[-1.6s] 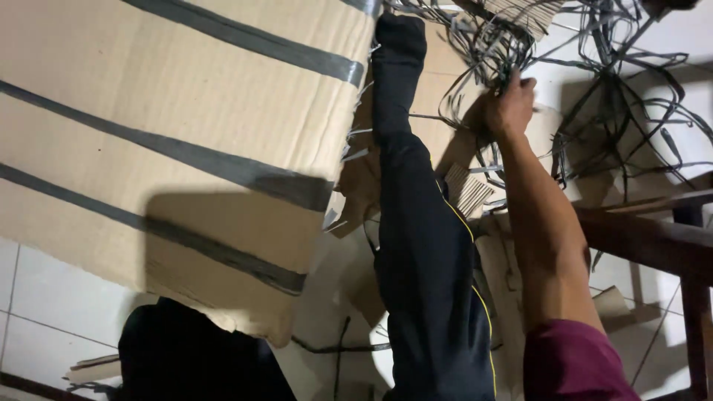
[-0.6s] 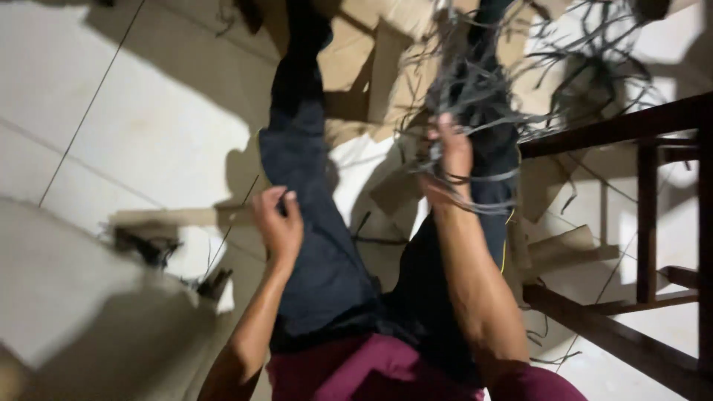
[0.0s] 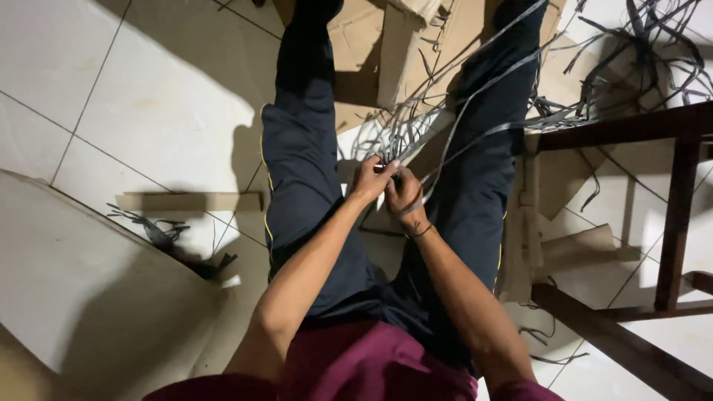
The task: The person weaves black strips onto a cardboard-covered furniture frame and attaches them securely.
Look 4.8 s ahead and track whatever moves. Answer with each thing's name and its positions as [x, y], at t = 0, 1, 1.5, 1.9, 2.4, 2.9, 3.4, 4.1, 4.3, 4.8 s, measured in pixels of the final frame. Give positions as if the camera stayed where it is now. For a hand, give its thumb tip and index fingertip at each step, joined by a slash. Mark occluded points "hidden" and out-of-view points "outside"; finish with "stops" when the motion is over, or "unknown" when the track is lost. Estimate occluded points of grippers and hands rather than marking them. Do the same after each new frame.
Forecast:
bundle of black plastic strips: [401, 139] [397, 159] stops
short black plastic strip: hidden [345, 157] [358, 180] [373, 153] [396, 113] [425, 64] [396, 65] [395, 71] [393, 74] [389, 72]
left hand: [396, 163]/[390, 165] [348, 150]/[369, 141] [333, 134]/[351, 140] [322, 75]/[332, 75] [379, 47]/[375, 40] [368, 60]/[365, 64] [376, 75]/[372, 79] [384, 91]/[379, 94] [391, 95]/[387, 97] [399, 90]/[396, 90]
right hand: [388, 178]/[392, 170] [407, 182]/[423, 163] [369, 183]/[365, 191] [520, 70]/[506, 75] [417, 36]/[414, 29] [429, 81]/[428, 79] [409, 80]/[411, 76] [410, 73]/[411, 63] [405, 74]/[403, 60] [399, 90]/[391, 66]

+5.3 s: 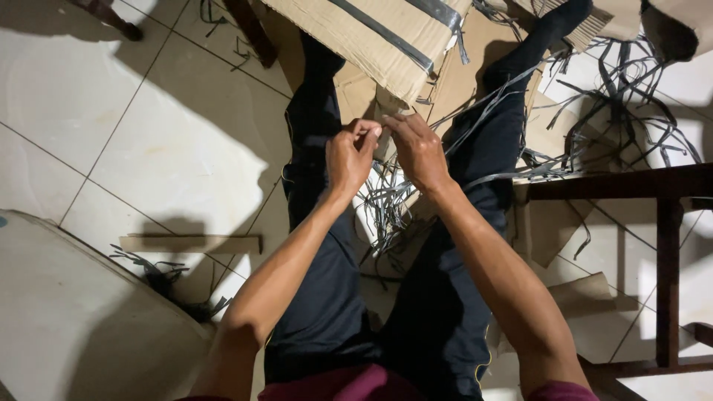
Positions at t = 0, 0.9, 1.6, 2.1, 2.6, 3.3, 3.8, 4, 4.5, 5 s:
short black plastic strip: [385, 120] [395, 109] [396, 114] [396, 113] [392, 115] [392, 116] [396, 114] [397, 117] [397, 121] [397, 124]
left hand: [377, 128]/[376, 127] [382, 117]/[388, 105] [392, 116]/[394, 117] [371, 112]/[371, 116] [367, 112]/[369, 111] [381, 112]/[381, 111] [393, 112]/[386, 116] [393, 114]/[389, 118] [394, 114]/[399, 115] [393, 123]/[394, 124]
right hand: [395, 134]/[387, 118] [400, 120]/[401, 104] [404, 119]/[406, 113] [421, 106]/[416, 109] [402, 121]/[413, 99] [411, 112]/[405, 122] [414, 110]/[410, 121] [415, 112]/[410, 119] [398, 131]/[391, 133] [401, 129]/[398, 132]

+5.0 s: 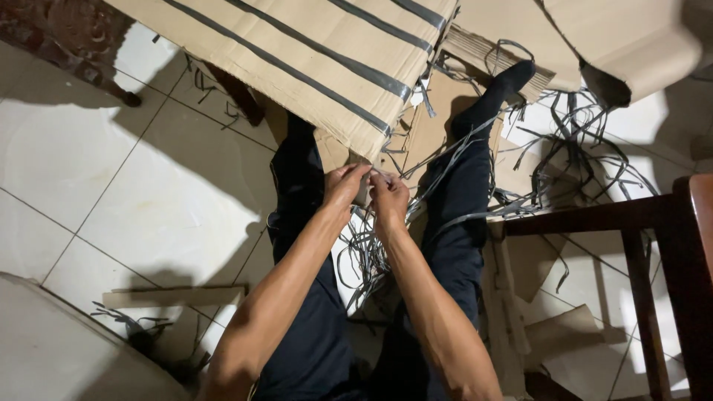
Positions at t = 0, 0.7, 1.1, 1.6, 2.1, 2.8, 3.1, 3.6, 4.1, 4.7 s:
bundle of black plastic strips: [365, 254] [365, 254] [365, 254] [365, 254] [365, 254] [365, 254] [360, 236] [364, 234] [358, 231] [364, 227]
short black plastic strip: [374, 169] [373, 171] [366, 177] [361, 182] [365, 184] [349, 167] stops
short black plastic strip: hidden hidden hidden hidden hidden hidden hidden hidden [364, 263] [339, 254]
left hand: [367, 167]/[369, 169] [365, 169]/[364, 173] [364, 171]/[355, 173] [359, 180]/[353, 179] [354, 178]/[345, 181] [351, 233]/[348, 222] [354, 248]/[353, 240] [357, 254]/[359, 246] [363, 243]/[369, 252] [353, 250]/[361, 238]
right hand: [375, 172]/[372, 175] [376, 165]/[375, 176] [370, 166]/[370, 176] [368, 169]/[370, 178] [377, 171]/[372, 183] [368, 267]/[368, 266] [371, 265]/[374, 262] [373, 256]/[384, 241] [366, 264]/[370, 263] [359, 273]/[368, 245]

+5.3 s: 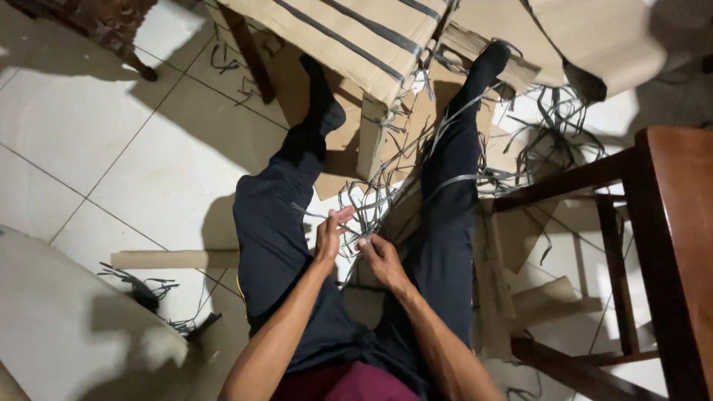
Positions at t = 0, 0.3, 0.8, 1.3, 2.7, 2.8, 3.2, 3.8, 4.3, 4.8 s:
short black plastic strip: [348, 228] [365, 206] [364, 187] [364, 169] [360, 140] [357, 140] [362, 140] [363, 140] [368, 144] [372, 146]
left hand: [332, 211]/[351, 208] [319, 199]/[337, 204] [352, 140]/[357, 128] [341, 145]/[340, 147] [356, 139]/[355, 143] [349, 129]/[351, 131] [357, 135]/[351, 140] [351, 140]/[352, 141] [340, 140]/[340, 140] [341, 140]/[342, 140]
right hand: [360, 243]/[358, 250] [413, 197]/[409, 200] [387, 135]/[387, 129] [385, 156]/[384, 153] [364, 146]/[360, 139] [365, 146]/[360, 139] [364, 148]/[365, 143] [379, 138]/[377, 140] [384, 140]/[383, 144] [394, 149]/[392, 152]

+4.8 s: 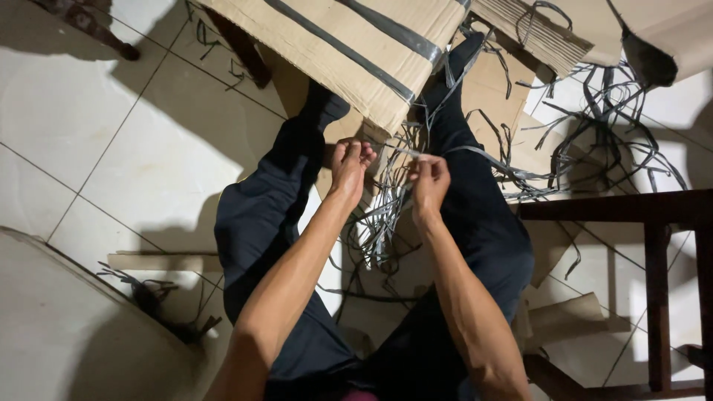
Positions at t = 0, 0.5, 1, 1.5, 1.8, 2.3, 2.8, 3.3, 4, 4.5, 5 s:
short black plastic strip: [396, 149] [387, 147] [380, 154] [390, 154] [388, 158] [390, 155] [389, 158] [388, 152] [383, 147] [380, 149] [382, 157]
left hand: [357, 141]/[358, 140] [369, 147]/[371, 148] [364, 146]/[363, 145] [371, 144]/[369, 148] [378, 149]/[378, 150] [381, 149]/[382, 151] [384, 156]/[384, 157] [383, 159]/[382, 157] [382, 155]/[381, 154] [373, 157]/[373, 149] [377, 160]/[378, 158]
right hand: [424, 156]/[420, 158] [394, 146]/[391, 143] [398, 142]/[406, 141] [406, 138]/[402, 146] [396, 153]/[388, 161] [379, 166]/[373, 173] [393, 159]/[390, 160] [393, 153]/[401, 152] [387, 161]/[388, 148] [388, 160]/[385, 150] [385, 160]/[383, 152]

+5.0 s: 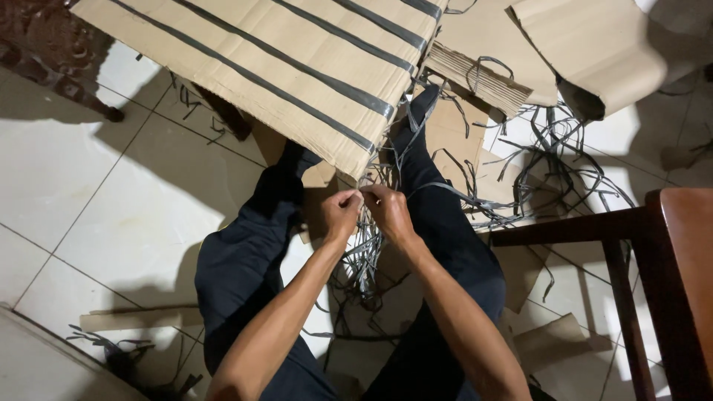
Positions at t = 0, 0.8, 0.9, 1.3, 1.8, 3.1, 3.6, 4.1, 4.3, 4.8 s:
right hand: [366, 195]/[363, 188] [366, 198]/[365, 198] [368, 197]/[367, 198] [384, 186]/[381, 190] [395, 189]/[396, 189] [365, 188]/[368, 190] [361, 200]/[360, 205] [368, 196]/[365, 200] [368, 194]/[365, 196] [369, 189]/[364, 192]

